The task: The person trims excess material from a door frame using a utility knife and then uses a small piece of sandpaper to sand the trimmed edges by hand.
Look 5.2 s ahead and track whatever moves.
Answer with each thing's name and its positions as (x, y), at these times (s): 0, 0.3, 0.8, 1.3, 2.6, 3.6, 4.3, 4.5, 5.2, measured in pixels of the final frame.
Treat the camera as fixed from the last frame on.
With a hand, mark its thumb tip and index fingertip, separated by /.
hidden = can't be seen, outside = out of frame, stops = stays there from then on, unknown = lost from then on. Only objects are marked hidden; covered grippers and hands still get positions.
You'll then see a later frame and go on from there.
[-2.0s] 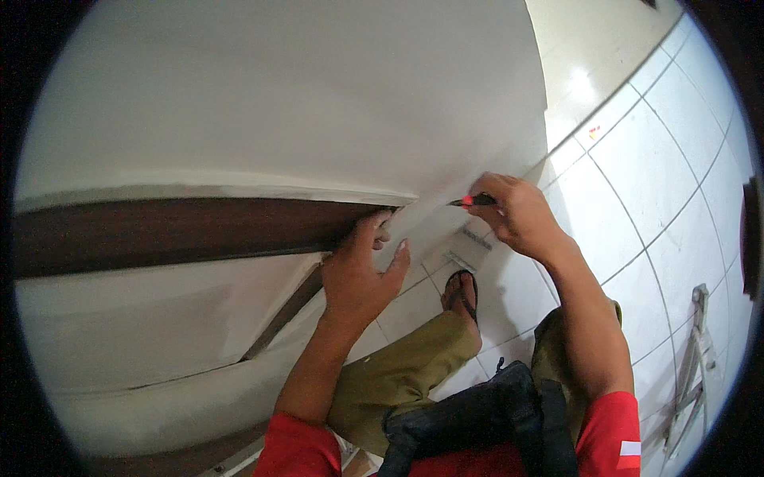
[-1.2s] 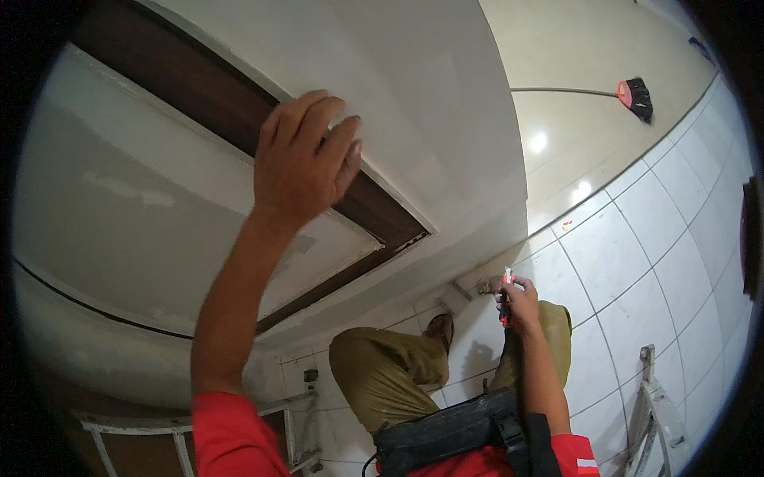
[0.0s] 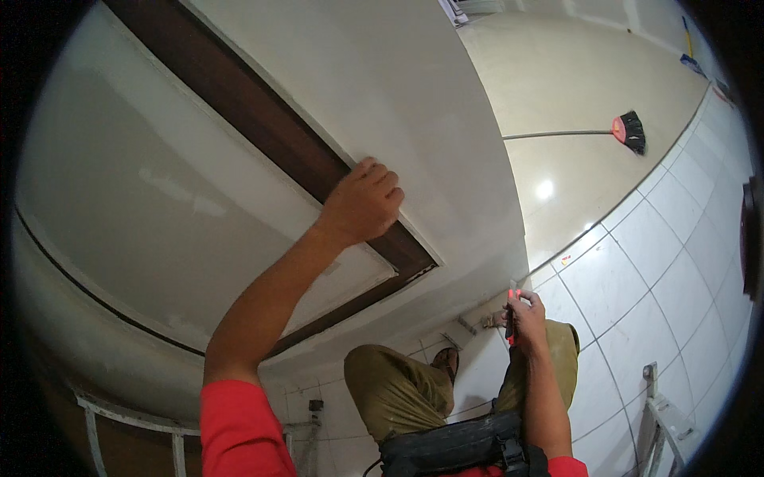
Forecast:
black and red utility knife: (512, 316) (508, 317) (499, 319) (499, 320) (533, 302) (547, 290) (546, 288) (550, 285) (432, 342)
left hand: (393, 205)/(388, 199) (365, 179)/(362, 174) (370, 193)/(370, 185) (388, 214)/(387, 208) (472, 347)/(470, 327) (512, 352)/(508, 340) (510, 351)/(505, 340) (508, 350)/(503, 340) (368, 343)/(359, 355)
right hand: (511, 297)/(516, 293) (508, 299)/(512, 295) (499, 299)/(502, 297) (499, 299)/(502, 297) (537, 293)/(532, 288) (546, 288)/(543, 290) (548, 285)/(544, 288) (551, 282)/(545, 285) (434, 342)/(431, 340)

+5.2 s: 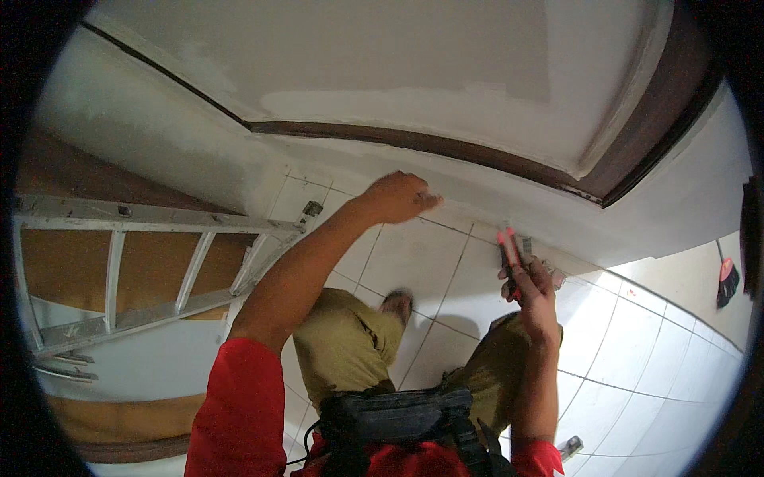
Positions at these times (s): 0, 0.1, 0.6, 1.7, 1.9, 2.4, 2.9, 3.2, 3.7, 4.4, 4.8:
black and red utility knife: (512, 264) (493, 268) (471, 276) (473, 180) (476, 186) (468, 188) (468, 180) stops
left hand: (442, 202)/(417, 203) (432, 177)/(406, 189) (431, 160)/(425, 178) (467, 289)/(467, 282) (470, 290)/(469, 283) (448, 188)/(457, 194) (444, 173)/(457, 178) (447, 172)/(459, 179) (449, 170)/(461, 175) stops
right hand: (517, 268)/(511, 259) (497, 278)/(494, 271) (470, 275)/(475, 274) (466, 195)/(475, 178) (467, 194)/(477, 177) (468, 194)/(466, 175) (470, 187)/(467, 169) (470, 185)/(466, 170) (473, 184)/(470, 167) (470, 185)/(465, 166) (468, 185)/(459, 165)

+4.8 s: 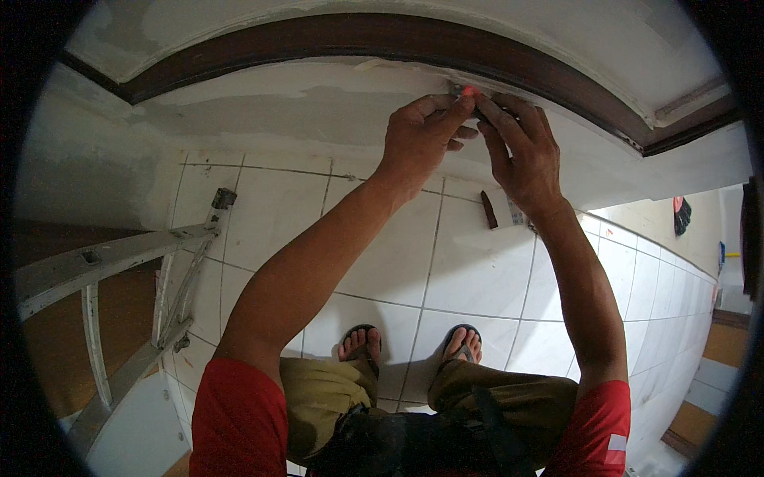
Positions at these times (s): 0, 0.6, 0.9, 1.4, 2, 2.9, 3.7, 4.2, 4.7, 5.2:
black and red utility knife: (487, 112) (486, 154) (519, 221) (526, 228) (553, 166) (568, 143) stops
left hand: (471, 97)/(472, 108) (466, 135)/(460, 146) (515, 185)/(507, 190) (532, 133)/(530, 127) (514, 110)/(512, 107) (544, 125)/(537, 120) (551, 129)/(543, 121) stops
right hand: (484, 126)/(478, 97) (491, 160)/(484, 147) (524, 221)/(514, 228) (534, 232)/(527, 233) (558, 186)/(556, 171) (570, 160)/(580, 131) stops

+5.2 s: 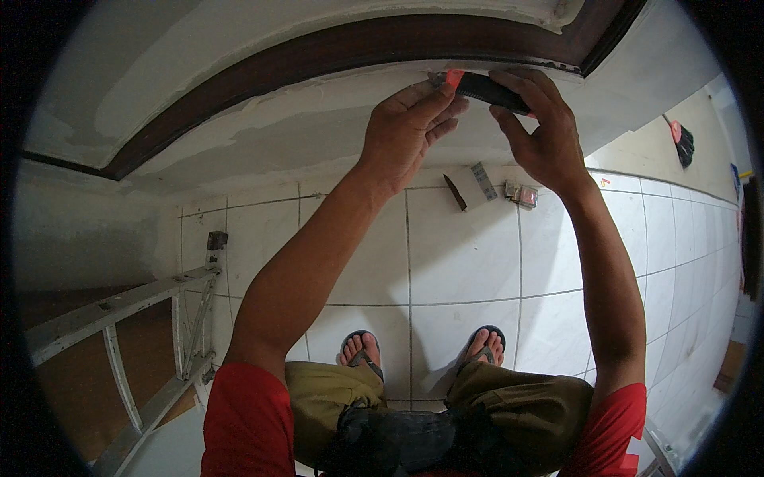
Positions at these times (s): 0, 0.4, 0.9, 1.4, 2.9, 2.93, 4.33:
black and red utility knife: (486, 89) (486, 88) (488, 88) (486, 100) (485, 93) (486, 93) (474, 114)
left hand: (448, 89)/(454, 83) (450, 86)/(454, 82) (446, 81)/(456, 82) (449, 88)/(463, 91) (447, 90)/(461, 87) (446, 90)/(461, 86) (390, 97)/(414, 125)
right hand: (497, 107)/(494, 74) (500, 105)/(495, 75) (503, 104)/(496, 77) (488, 118)/(490, 83) (477, 110)/(485, 80) (478, 110)/(486, 81) (457, 109)/(466, 121)

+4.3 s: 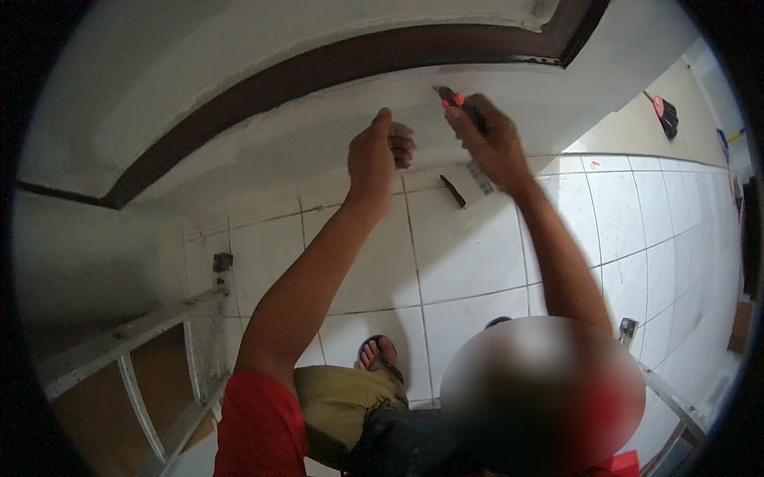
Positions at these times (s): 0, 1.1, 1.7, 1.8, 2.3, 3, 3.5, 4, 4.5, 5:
black and red utility knife: (466, 114) (437, 115) (436, 115) (437, 114) (440, 118) (437, 113) (436, 114) (411, 121) (439, 119) (442, 113)
left hand: (386, 105)/(410, 130) (424, 391)/(414, 333) (422, 385)/(408, 329) (421, 387)/(407, 330) (428, 383)/(411, 330) (427, 382)/(409, 330) (433, 373)/(413, 323) stops
right hand: (450, 111)/(458, 122) (420, 94)/(417, 119) (417, 95)/(419, 119) (417, 94)/(419, 115) (415, 100)/(418, 116) (415, 95)/(420, 111) (415, 96)/(417, 117) (388, 109)/(401, 123) (414, 101)/(425, 126) (416, 96)/(427, 115)

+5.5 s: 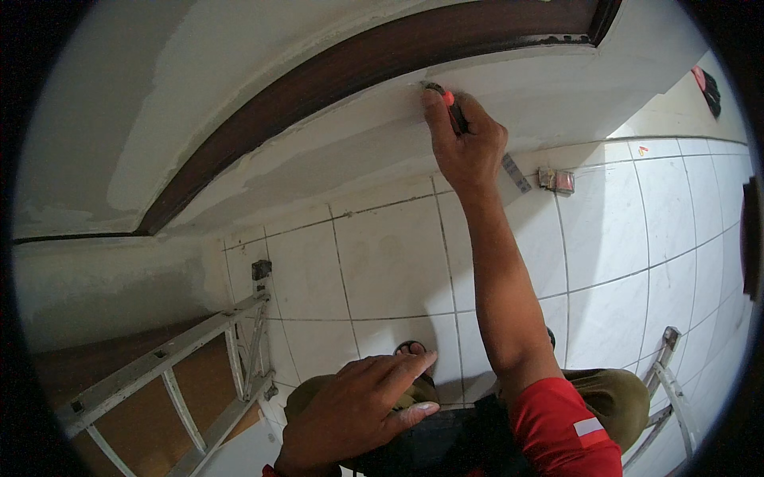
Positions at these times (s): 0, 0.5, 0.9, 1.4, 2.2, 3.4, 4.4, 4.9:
black and red utility knife: (456, 114) (453, 115) (452, 115) (447, 118) (474, 119) (445, 156) (451, 120) (457, 113)
right hand: (420, 99)/(438, 115) (415, 102)/(435, 115) (418, 98)/(435, 117) (411, 106)/(433, 118) (447, 103)/(462, 124) (427, 116)/(439, 109) (412, 88)/(433, 103) (440, 93)/(448, 96)

